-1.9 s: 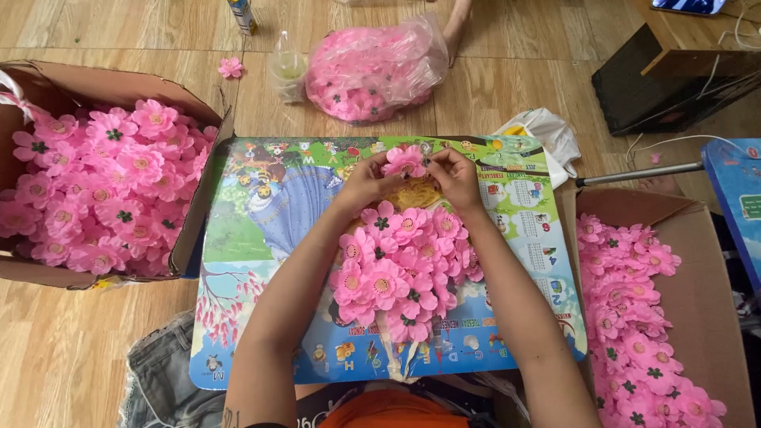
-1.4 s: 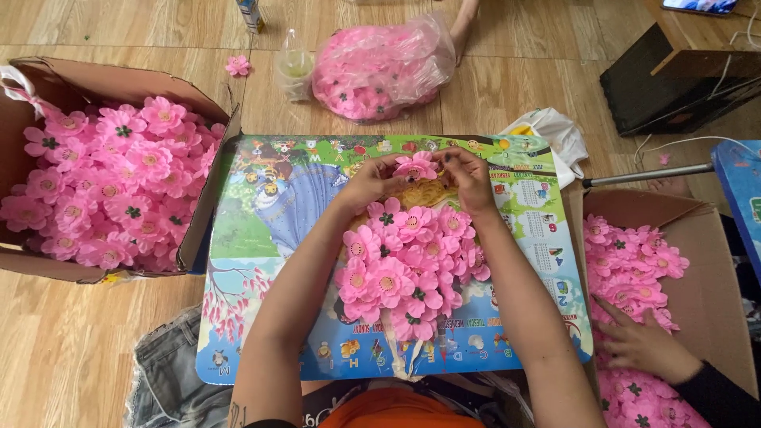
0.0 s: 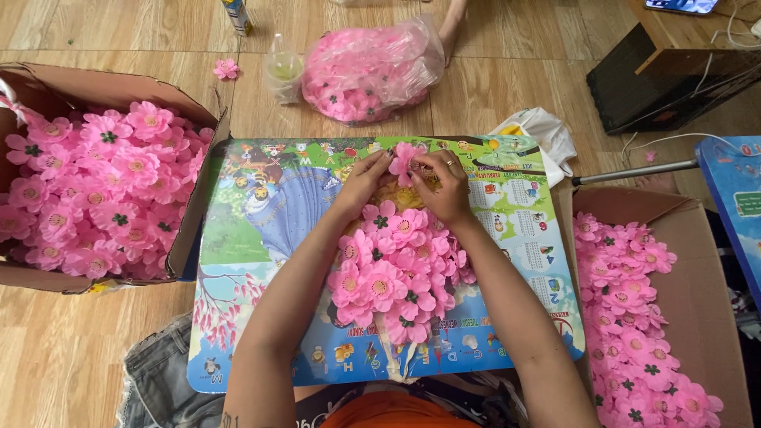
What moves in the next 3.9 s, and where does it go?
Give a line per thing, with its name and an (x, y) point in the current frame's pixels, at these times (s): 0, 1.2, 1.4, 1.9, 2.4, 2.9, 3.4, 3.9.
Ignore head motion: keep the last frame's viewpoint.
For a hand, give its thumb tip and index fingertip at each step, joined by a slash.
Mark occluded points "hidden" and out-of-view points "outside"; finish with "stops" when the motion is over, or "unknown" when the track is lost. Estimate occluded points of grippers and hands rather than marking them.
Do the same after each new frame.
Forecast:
left hand: (386, 157)/(399, 156) (394, 163)/(396, 162) (393, 161)/(396, 161) (394, 168)/(398, 160) (397, 174)/(400, 162) stops

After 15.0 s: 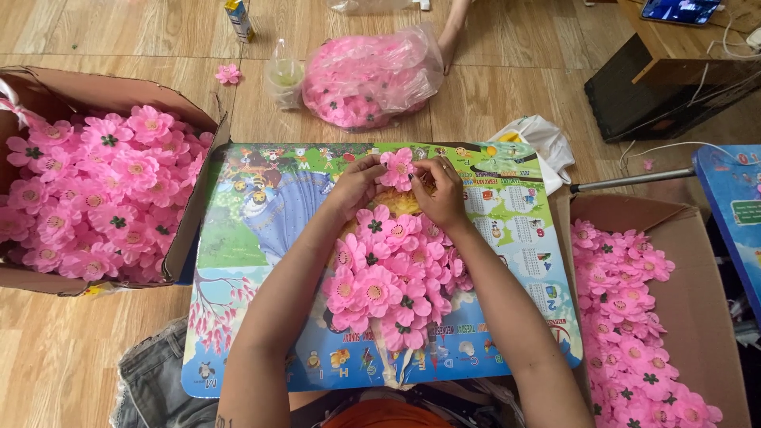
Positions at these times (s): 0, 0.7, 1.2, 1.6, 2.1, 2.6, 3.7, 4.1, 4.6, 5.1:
right hand: (413, 176)/(412, 167) (413, 176)/(412, 166) (413, 175)/(412, 166) (412, 174)/(412, 165) (412, 174)/(412, 167) (413, 175)/(412, 168) (429, 165)/(428, 161) (426, 166)/(426, 158) (419, 169)/(421, 160) (416, 172)/(416, 164)

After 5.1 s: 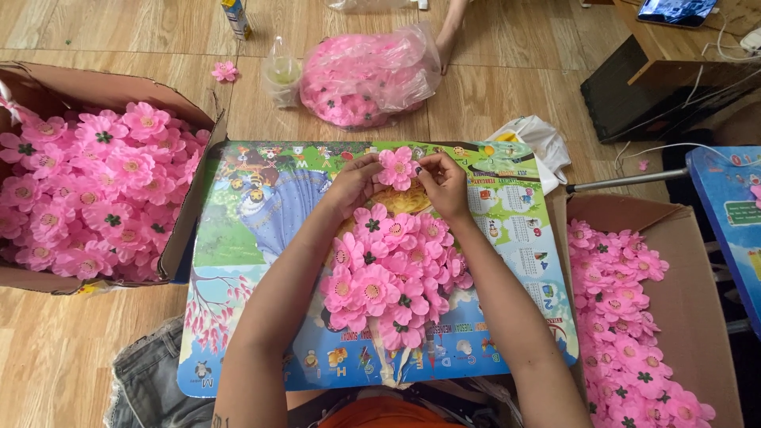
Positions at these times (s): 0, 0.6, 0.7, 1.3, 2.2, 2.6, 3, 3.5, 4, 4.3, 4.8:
pink artificial flower: (397, 168) (398, 166) (399, 166) (396, 164) (403, 163) (404, 164) (408, 163) (401, 169) (406, 174) (408, 173) (405, 181)
left hand: (382, 165)/(388, 160) (380, 165)/(387, 160) (380, 165)/(387, 160) (380, 166)/(387, 160) (378, 155)/(391, 156) (391, 176)/(393, 158) (393, 174)/(394, 158) (399, 178)/(396, 165) (402, 184)/(400, 166) (401, 183)/(400, 170) (388, 187)/(399, 189)
right hand: (416, 171)/(416, 164) (426, 164)/(425, 159) (429, 165)/(428, 158) (403, 179)/(404, 172) (410, 171)/(413, 170) (411, 172)/(413, 170) (413, 170)/(416, 169) (411, 176)/(410, 167) (413, 178)/(408, 167) (415, 177)/(415, 168) (411, 185)/(414, 183)

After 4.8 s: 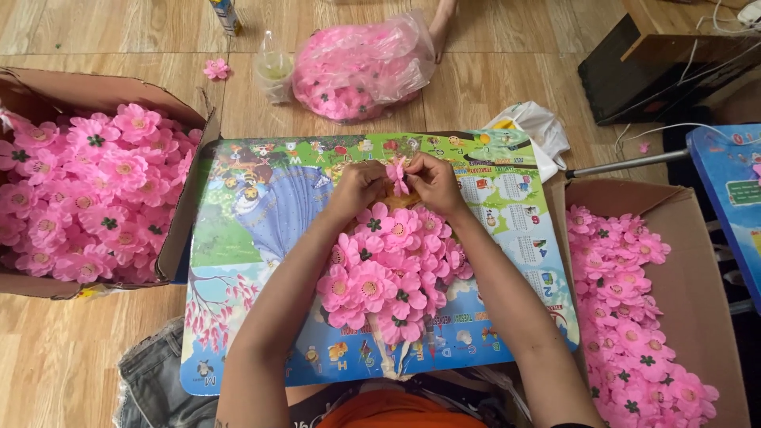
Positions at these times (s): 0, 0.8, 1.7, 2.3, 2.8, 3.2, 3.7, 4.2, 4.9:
pink artificial flower: (397, 175) (406, 160) (391, 166) (162, 99) hidden hidden hidden hidden hidden
small cluster of pink artificial flowers: (392, 227) (392, 227) (392, 227) (392, 227) (392, 227) (392, 227) (392, 227) (392, 227) (429, 218)
left hand: (380, 181)/(391, 183) (368, 145)/(390, 156) (396, 179)/(385, 158) (167, 122)/(163, 107) (53, 197)/(72, 148) (298, 120)/(310, 85) (383, 156)/(392, 149) (412, 175)/(423, 166) (399, 174)/(411, 164)
right hand: (403, 178)/(406, 176) (415, 165)/(417, 156) (398, 180)/(394, 164) (466, 161)/(469, 141) (423, 180)/(420, 170) (424, 210)/(421, 205) (416, 209)/(417, 208) (422, 213)/(415, 211) (437, 200)/(429, 200)

